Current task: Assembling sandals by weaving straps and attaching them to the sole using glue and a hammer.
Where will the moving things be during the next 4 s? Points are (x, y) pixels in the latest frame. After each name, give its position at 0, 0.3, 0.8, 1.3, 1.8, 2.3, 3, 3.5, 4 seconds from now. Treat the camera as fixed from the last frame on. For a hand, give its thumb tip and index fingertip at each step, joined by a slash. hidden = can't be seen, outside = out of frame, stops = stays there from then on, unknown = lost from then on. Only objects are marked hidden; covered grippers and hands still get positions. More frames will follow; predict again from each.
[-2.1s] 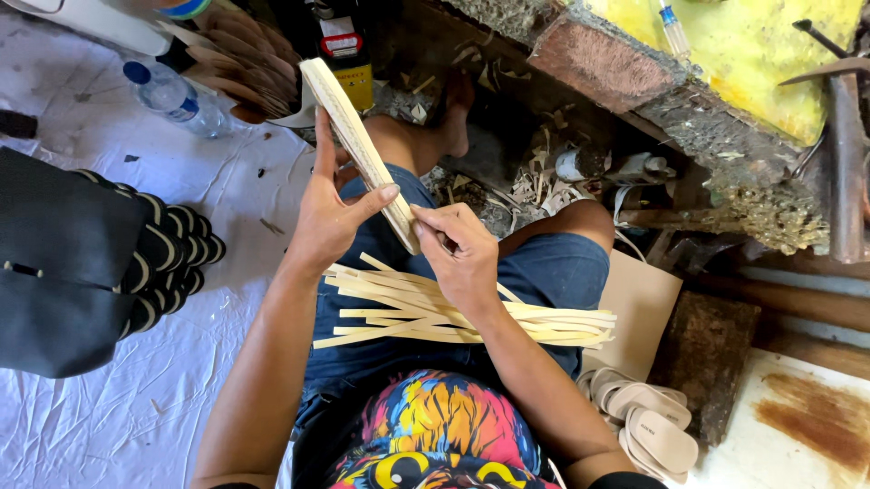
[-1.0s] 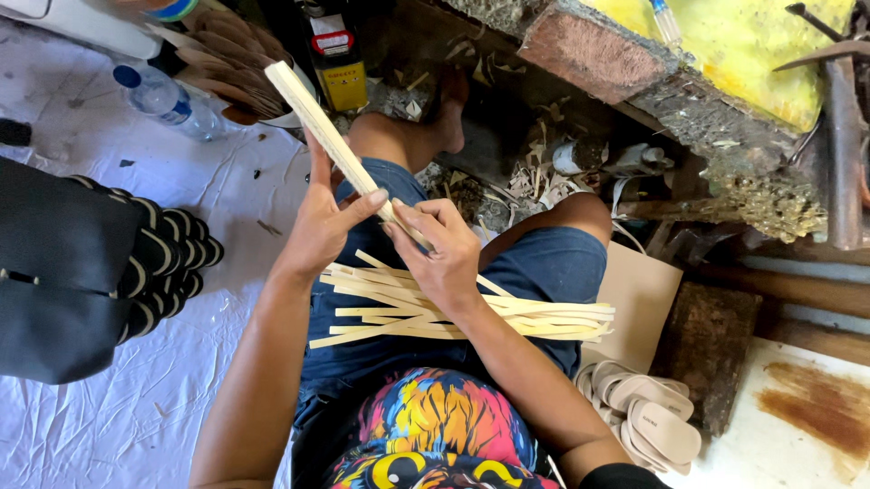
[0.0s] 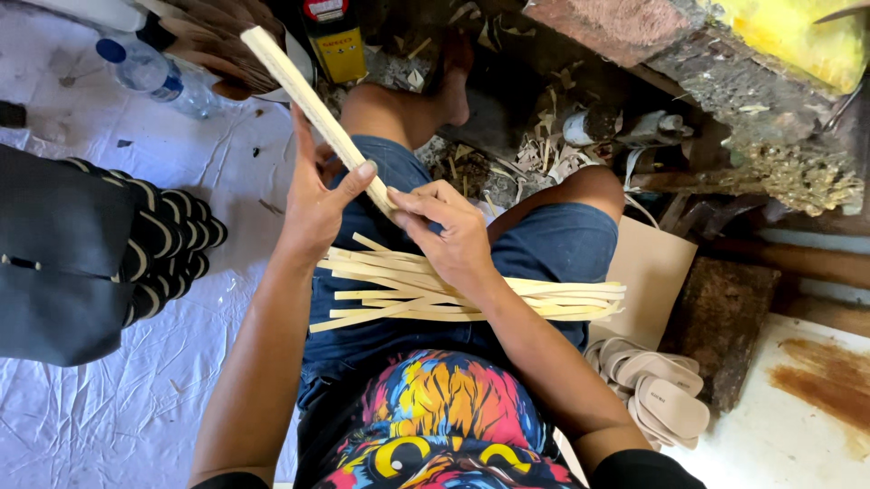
cream sandal sole with edge strip: (332, 130) (330, 131) (361, 149) (363, 146) (368, 145) (370, 144) (434, 174) (432, 176) (436, 184)
left hand: (368, 166)/(295, 106) (349, 147)/(285, 107) (392, 191)/(394, 167) (402, 186)/(405, 161) (405, 183)/(406, 167) (394, 168)/(395, 154) (413, 187)/(438, 172) (410, 186)/(430, 170) (412, 190)/(423, 172)
right hand: (394, 216)/(389, 193) (393, 192)/(393, 166) (421, 186)/(413, 173) (442, 177)/(431, 163) (440, 180)/(429, 165) (430, 178)/(422, 160) (484, 192)/(471, 179) (478, 180)/(469, 178) (470, 205)/(467, 187)

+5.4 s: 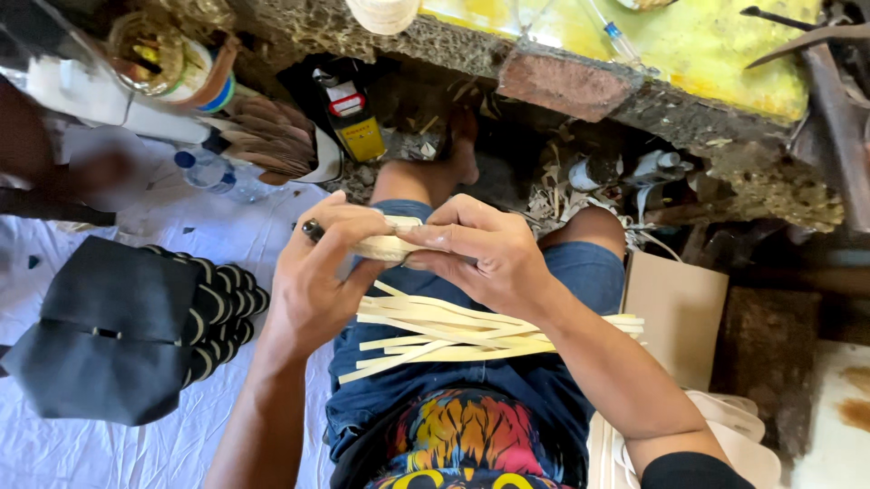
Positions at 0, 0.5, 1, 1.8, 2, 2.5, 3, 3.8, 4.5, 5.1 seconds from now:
cream sandal sole with edge strip: (391, 239) (385, 240) (369, 243) (405, 252) (428, 240) (429, 238) (436, 239) (465, 242) (463, 239) (483, 238)
left hand: (402, 256)/(391, 227) (377, 256)/(372, 241) (347, 255)/(351, 241) (372, 270)/(374, 255) (390, 261)/(389, 241) (382, 259)/(389, 248) (391, 266)/(401, 251) (424, 256)/(436, 246) (446, 246)/(449, 235) (450, 243)/(447, 238)
right hand: (415, 251)/(405, 236) (412, 250)/(402, 241) (387, 245)/(374, 243) (411, 263)/(405, 253) (418, 247)/(416, 238) (419, 246)/(417, 240) (422, 256)/(416, 256) (465, 247)/(461, 244) (478, 239)/(469, 230) outside

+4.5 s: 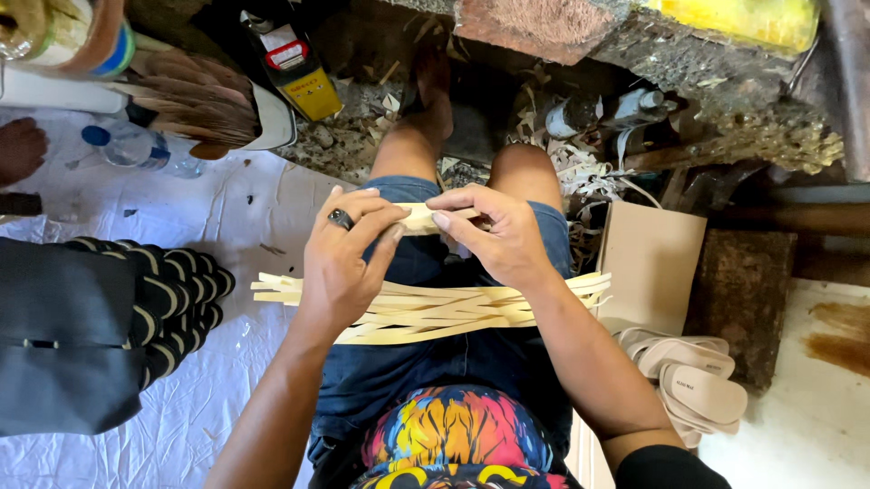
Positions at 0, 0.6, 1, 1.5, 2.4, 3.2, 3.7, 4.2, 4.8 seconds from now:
cream sandal sole with edge strip: (421, 219) (446, 214) (435, 212) (450, 207) (457, 214) (456, 215) (459, 212) stops
orange-handled scissors: outside outside outside (726, 134) (459, 307) (490, 314) (695, 234) outside outside
left hand: (402, 228)/(405, 215) (407, 224)/(404, 218) (401, 221)/(400, 207) (415, 216)/(418, 204) (426, 227)/(425, 219) (425, 236)/(424, 228) (424, 238)/(427, 227) (419, 224)/(425, 213) (418, 228)/(424, 218)
right hand: (438, 219)/(427, 209) outside outside unknown

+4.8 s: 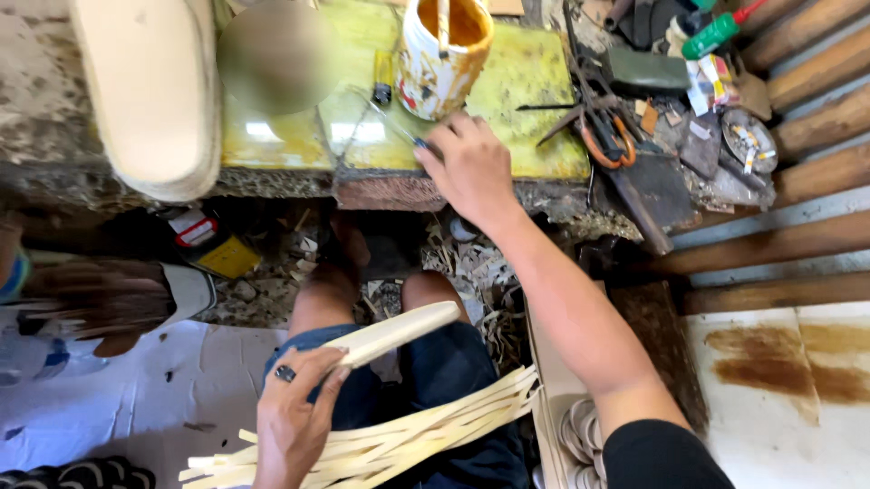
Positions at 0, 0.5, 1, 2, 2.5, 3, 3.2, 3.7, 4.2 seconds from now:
thin metal glue applicator: (405, 132) (567, 24) (538, 13) (405, 369) (390, 360) (388, 373) (389, 368) (386, 367) (489, 245)
left hand: (340, 371)/(345, 359) (344, 354)/(347, 335) (335, 360)/(335, 347) (348, 352)/(346, 343) (346, 352)/(345, 344) (344, 352)/(345, 344) (345, 352)/(345, 345) (345, 352)/(345, 344) (359, 369)/(351, 338)
right hand: (418, 158)/(430, 146) (582, 32)/(580, 20) (555, 20)/(561, 15) (422, 385)/(418, 371) (407, 375)/(404, 366) (406, 386)/(403, 375) (405, 381)/(402, 370) (402, 382)/(399, 371) (488, 271)/(494, 262)

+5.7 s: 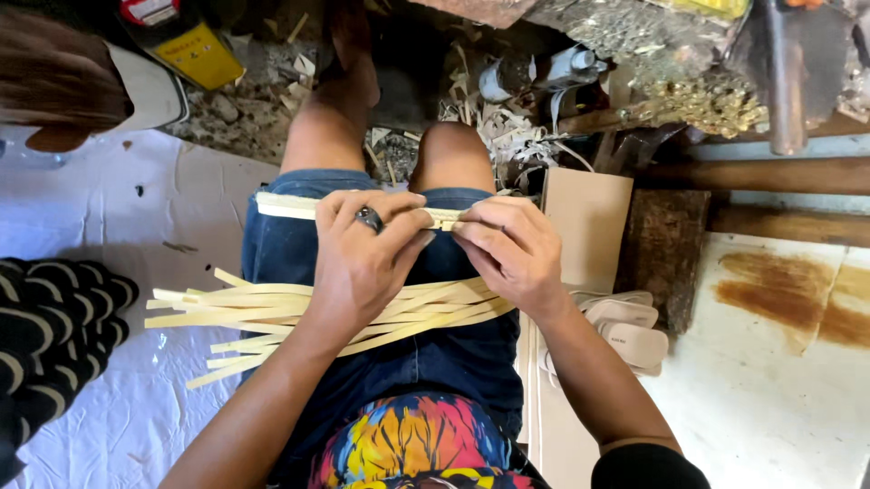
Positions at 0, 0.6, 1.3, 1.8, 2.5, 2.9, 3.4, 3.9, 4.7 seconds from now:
cream sandal sole with edge strip: (387, 215) (380, 217) (378, 214) (385, 204) (385, 209) (392, 211) (394, 224) (398, 229) (388, 232)
cobbler's hammer: (784, 71) (784, 71) (784, 71) (784, 71) (784, 71) (784, 71) (784, 71) (784, 71) outside
left hand: (430, 226)/(431, 222) (427, 219)/(429, 226) (421, 219)/(422, 232) (427, 209)/(425, 217) (432, 215)/(429, 224) (441, 219)/(437, 225) (426, 236)/(428, 216) (444, 233)/(436, 207) (428, 241)/(437, 214)
right hand: (455, 225)/(453, 228) (453, 220)/(451, 231) (446, 221)/(441, 227) (448, 213)/(448, 197) (444, 219)/(452, 199) (451, 213)/(454, 205) (515, 215)/(487, 202) outside outside

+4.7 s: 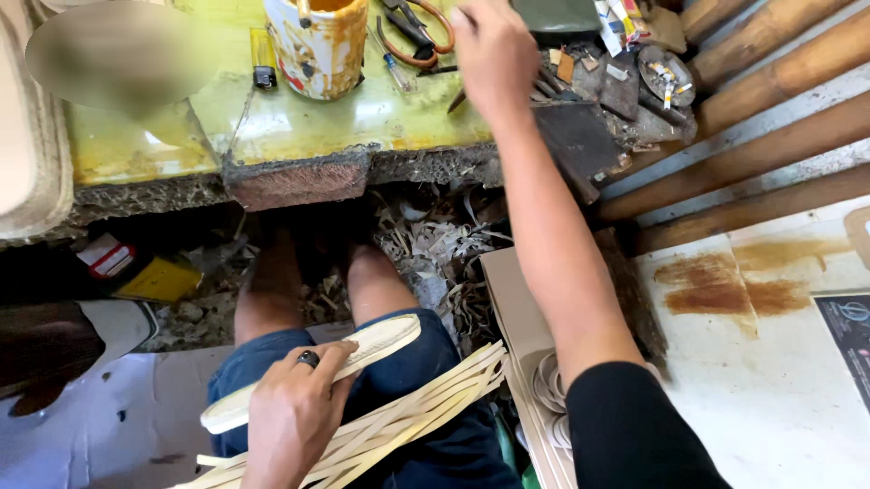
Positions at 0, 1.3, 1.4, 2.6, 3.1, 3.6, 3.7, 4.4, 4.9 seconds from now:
cream sandal sole with edge strip: (315, 372) (325, 354) (328, 360) (341, 332) (289, 415) (302, 411) (297, 408) (238, 349) (319, 355)
cobbler's hammer: (500, 98) (408, 371) (418, 360) (503, 324) (431, 307) (452, 358) (447, 366) (448, 410) (418, 297)
left hand: (353, 366)/(352, 342) (364, 347)/(352, 349) (367, 346)/(355, 345) (331, 343)/(320, 311) (262, 406)/(261, 376) (261, 381)/(271, 357) (261, 378)/(272, 356) (173, 351)/(186, 333) (244, 411)/(149, 364)
right hand: (458, 19)/(455, 18) (406, 374)/(405, 355) (413, 365)/(415, 347) (482, 313)/(474, 300) (402, 321)/(401, 320) (430, 363)/(420, 349) (424, 372)/(415, 357) (426, 414)/(416, 401) (391, 339)/(408, 294)

